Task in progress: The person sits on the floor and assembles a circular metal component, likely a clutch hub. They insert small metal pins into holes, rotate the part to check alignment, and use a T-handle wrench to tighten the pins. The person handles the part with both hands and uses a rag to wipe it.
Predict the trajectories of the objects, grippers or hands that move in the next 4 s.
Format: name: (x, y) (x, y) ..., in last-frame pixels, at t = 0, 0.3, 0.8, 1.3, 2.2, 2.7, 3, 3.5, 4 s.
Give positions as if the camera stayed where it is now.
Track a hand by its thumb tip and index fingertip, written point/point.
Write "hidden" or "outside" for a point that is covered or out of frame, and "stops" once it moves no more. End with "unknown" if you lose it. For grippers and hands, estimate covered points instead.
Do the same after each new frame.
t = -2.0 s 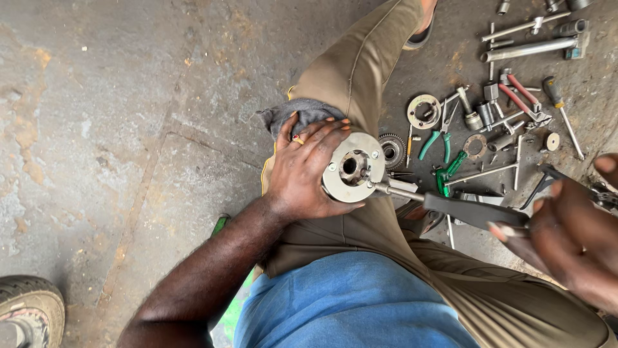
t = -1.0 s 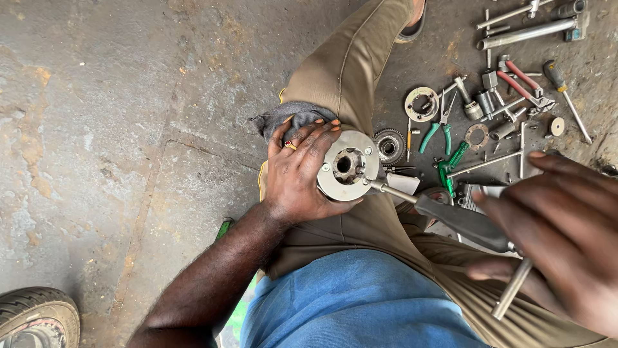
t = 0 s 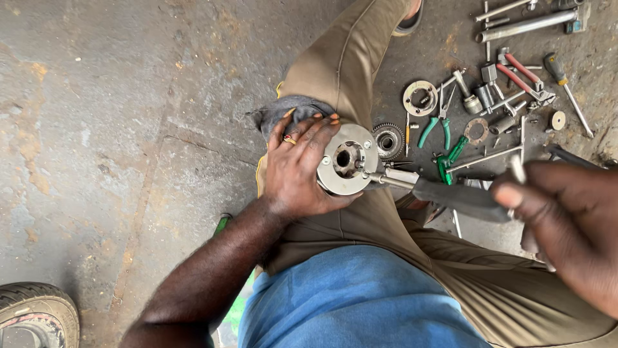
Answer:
T-handle wrench with black grip: (449, 196) (447, 192) (446, 200) (442, 193) (437, 195) (434, 199) (421, 197) (425, 215) (396, 181)
right hand: (505, 199)/(502, 193) (516, 237)/(512, 172) (535, 241)/(511, 212) (493, 212)/(488, 191) (513, 247)/(504, 190) (459, 223)/(447, 180) (469, 239)/(454, 219) (516, 239)/(457, 205) (472, 158)/(421, 137)

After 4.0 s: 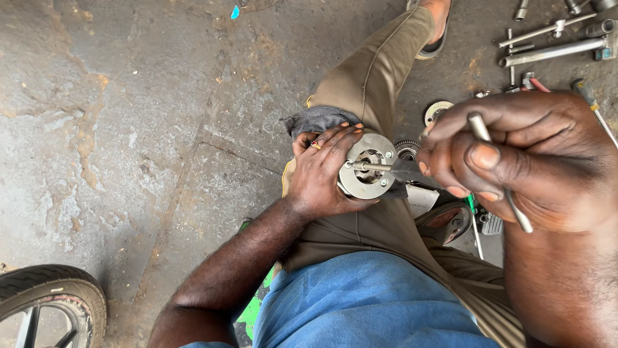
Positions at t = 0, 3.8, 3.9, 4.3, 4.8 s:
T-handle wrench with black grip: (410, 172) (410, 145) (410, 145) (407, 146) (409, 152)
round metal clutch hub: (366, 166) (374, 154) stops
right hand: (479, 152)/(433, 134) (424, 99)/(405, 79) (426, 99)/(405, 79) (429, 99)/(403, 84) (432, 105)/(399, 95)

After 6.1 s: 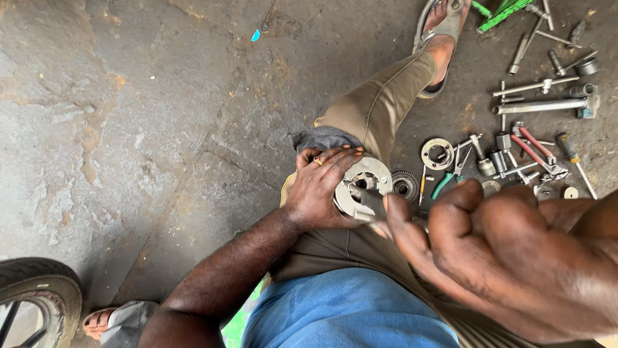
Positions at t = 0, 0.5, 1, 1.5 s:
T-handle wrench with black grip: (375, 202) (362, 189) (375, 189) (395, 186)
right hand: (481, 209)/(414, 220) (439, 207)/(412, 203) (424, 204)/(433, 182) (378, 258)/(394, 177)

